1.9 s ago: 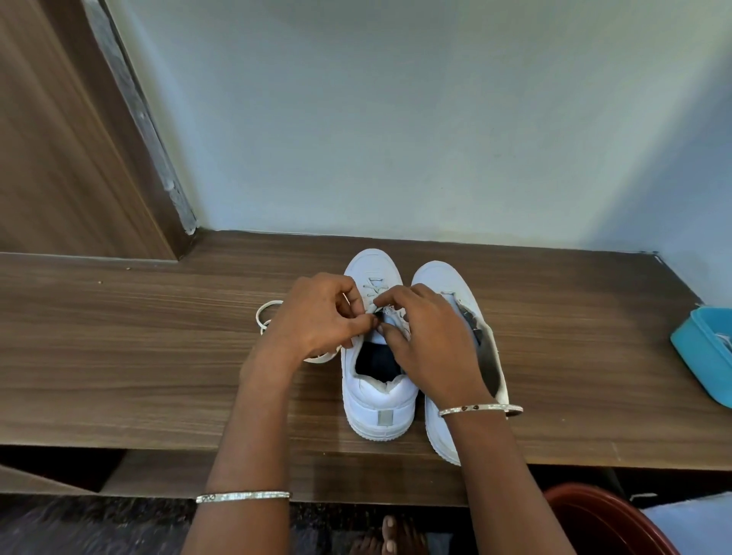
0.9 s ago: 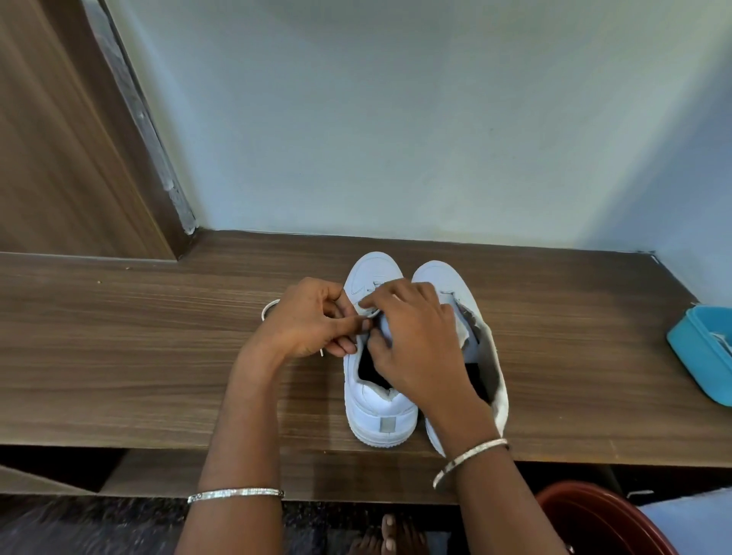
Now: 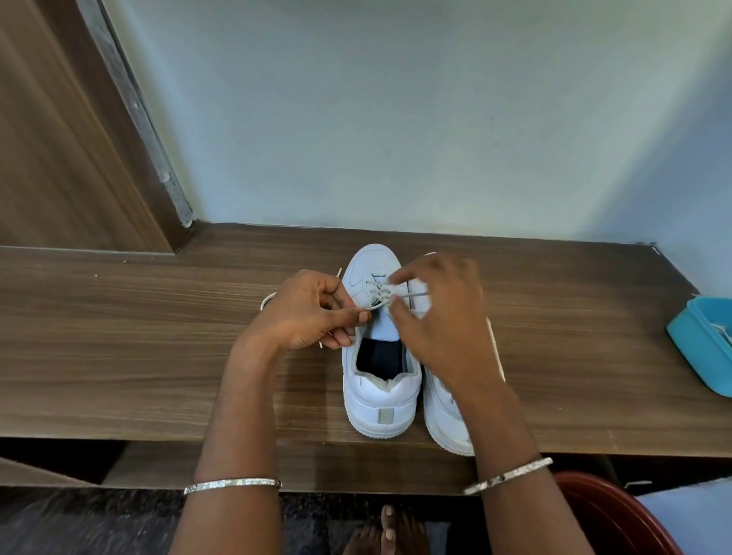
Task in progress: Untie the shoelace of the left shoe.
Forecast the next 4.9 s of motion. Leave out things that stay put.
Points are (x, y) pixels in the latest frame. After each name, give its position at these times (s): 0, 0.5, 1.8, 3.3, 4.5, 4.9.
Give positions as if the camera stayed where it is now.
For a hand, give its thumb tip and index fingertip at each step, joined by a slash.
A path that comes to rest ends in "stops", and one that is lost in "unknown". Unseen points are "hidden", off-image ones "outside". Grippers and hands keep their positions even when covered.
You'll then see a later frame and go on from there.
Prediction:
white shoelace: (383, 300) (403, 298) (384, 296) (355, 297) (382, 294) (356, 291)
left hand: (367, 318)/(351, 317) (368, 318)/(352, 319) (380, 303)/(384, 289) (323, 261)/(336, 254) (389, 294)/(387, 293) (298, 257)/(306, 255)
right hand: (397, 296)/(392, 282) (488, 279)/(483, 268) (396, 299)/(403, 280) (403, 306)/(414, 323) stops

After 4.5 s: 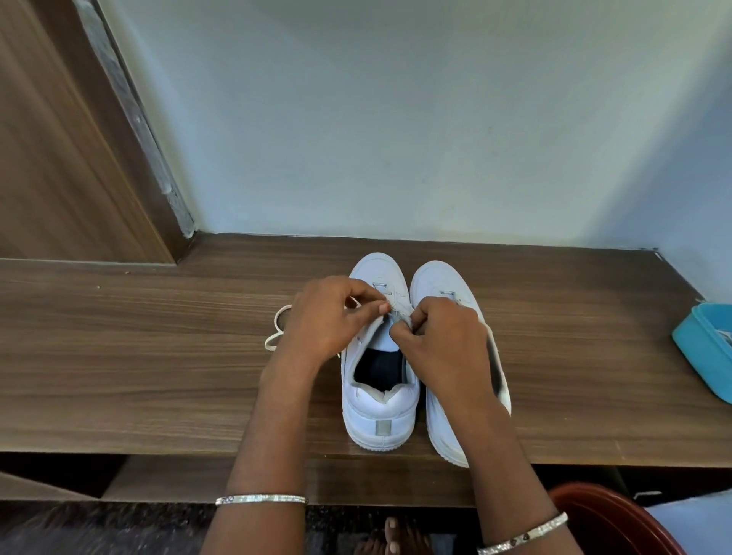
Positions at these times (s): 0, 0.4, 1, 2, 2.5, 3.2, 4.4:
white shoelace: (383, 303) (357, 301) (382, 302) (371, 303) (371, 313) (368, 309) (389, 307)
left hand: (390, 303)/(388, 303) (299, 267)/(306, 265) (383, 305)/(384, 302) (367, 297)/(350, 300) (356, 324)/(348, 326) (351, 326)/(343, 329) (354, 328)/(343, 330)
right hand: (402, 313)/(410, 328) (405, 314)/(413, 332) (400, 316)/(410, 328) (390, 314)/(388, 284) (378, 311)/(381, 300) (376, 313)/(378, 308) (453, 284)/(455, 274)

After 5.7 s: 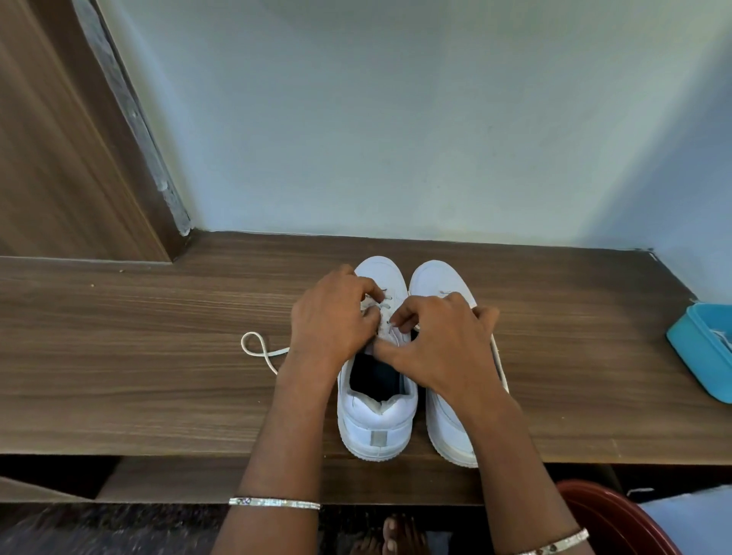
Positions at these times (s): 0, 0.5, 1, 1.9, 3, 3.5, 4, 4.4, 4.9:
white shoelace: (383, 307) (384, 304) (373, 300) (369, 302) (389, 307) (378, 298) (373, 301) (380, 302) (362, 310)
left hand: (376, 302)/(385, 291) (377, 296)/(370, 295) (347, 291)/(372, 284) (354, 259)/(351, 265) (384, 285)/(378, 277) (361, 278)/(364, 282) (348, 265)/(343, 257) (383, 326)/(358, 320) (362, 329)/(353, 330)
right hand: (371, 328)/(392, 316) (406, 313)/(420, 335) (409, 311)/(419, 335) (408, 314)/(419, 336) (408, 313)/(419, 336) (413, 313)/(421, 335) (412, 314)/(418, 335) (400, 310)/(408, 308) (376, 313)/(376, 310)

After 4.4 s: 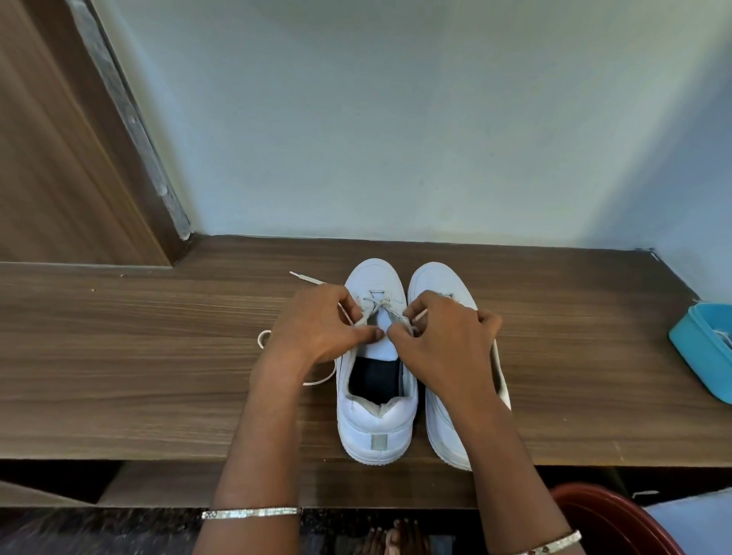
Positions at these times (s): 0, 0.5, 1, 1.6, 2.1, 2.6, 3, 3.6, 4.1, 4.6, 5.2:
white shoelace: (379, 304) (361, 312) (372, 311) (381, 307) (367, 307) (369, 307) (382, 304) (365, 308) (384, 311) (393, 312) (383, 305)
left hand: (382, 328)/(356, 322) (360, 332)/(351, 333) (357, 333)/(345, 331) (358, 332)/(344, 330) (354, 333)/(341, 331) (354, 333)/(342, 333) (355, 334)/(342, 330) (354, 334)/(341, 332) (357, 331)/(347, 319) (381, 298)/(383, 292) (351, 298)/(363, 283)
right hand: (398, 313)/(406, 310) (374, 315)/(375, 313) (409, 300)/(406, 279) (456, 279)/(454, 279) (385, 300)/(382, 304) (375, 307)/(378, 295) (449, 278)/(444, 281) (377, 307)/(378, 309) (443, 291)/(444, 278) (399, 316)/(406, 324) (411, 318)/(414, 327)

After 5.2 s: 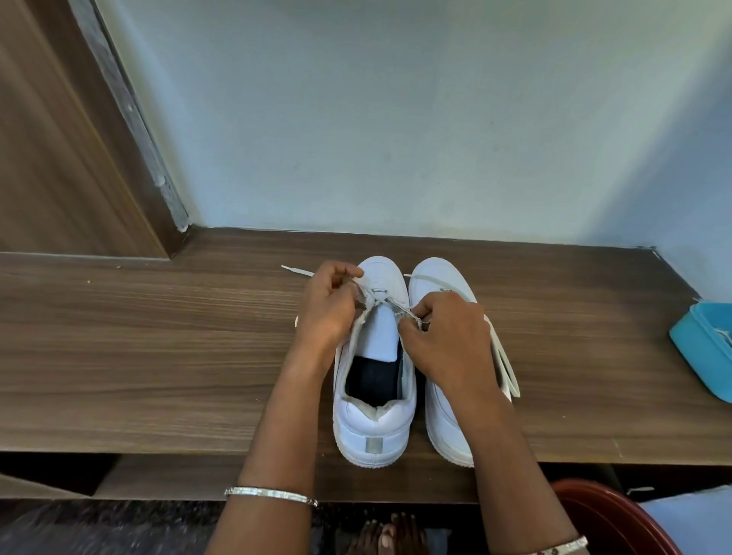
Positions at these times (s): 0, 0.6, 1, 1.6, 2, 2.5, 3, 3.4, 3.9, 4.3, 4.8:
white shoelace: (384, 300) (383, 298) (387, 301) (363, 297) (391, 302) (374, 297) (359, 303) (364, 297) (357, 303) (356, 302) (370, 301)
left hand: (351, 292)/(364, 277) (349, 276)/(358, 274) (381, 277)/(380, 276) (311, 272)/(311, 268) (388, 292)/(382, 290) (339, 280)/(350, 282) (342, 254)/(345, 259) (336, 278)/(338, 281) (343, 251)/(343, 270) (346, 281)/(334, 292) (360, 316)/(356, 315)
right hand: (412, 314)/(415, 323) (414, 314)/(416, 323) (411, 313)/(414, 322) (412, 313)/(415, 319) (408, 310)/(412, 319) (411, 312)/(415, 319) (413, 313)/(416, 322) (412, 314)/(414, 322) (413, 315)/(414, 324) (410, 313)/(416, 324) (377, 309)/(378, 286)

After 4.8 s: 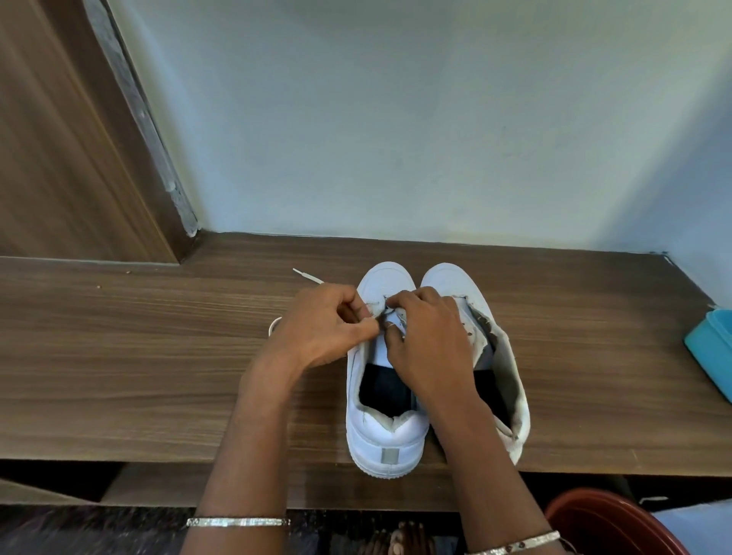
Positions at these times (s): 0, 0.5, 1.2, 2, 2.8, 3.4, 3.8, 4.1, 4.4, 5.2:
white shoelace: (383, 308) (388, 302) (395, 300) (401, 307) (407, 303) (406, 303) (422, 307) (393, 300) (375, 298) (358, 293)
left hand: (373, 323)/(370, 323) (356, 323)/(350, 329) (358, 322)/(350, 329) (358, 323)/(350, 329) (359, 324)/(353, 329) (359, 322)/(353, 329) (357, 292)/(355, 313) (371, 300)/(367, 299) (343, 282)/(354, 291) (334, 268)/(341, 297)
right hand: (390, 317)/(391, 293) (421, 286)/(417, 293) (440, 277)/(435, 288) (461, 287)/(460, 289) (475, 283)/(473, 283) (411, 292)/(410, 297) (483, 278)/(489, 281) (426, 297)/(442, 272) (397, 320)/(404, 298) (415, 314)/(421, 316)

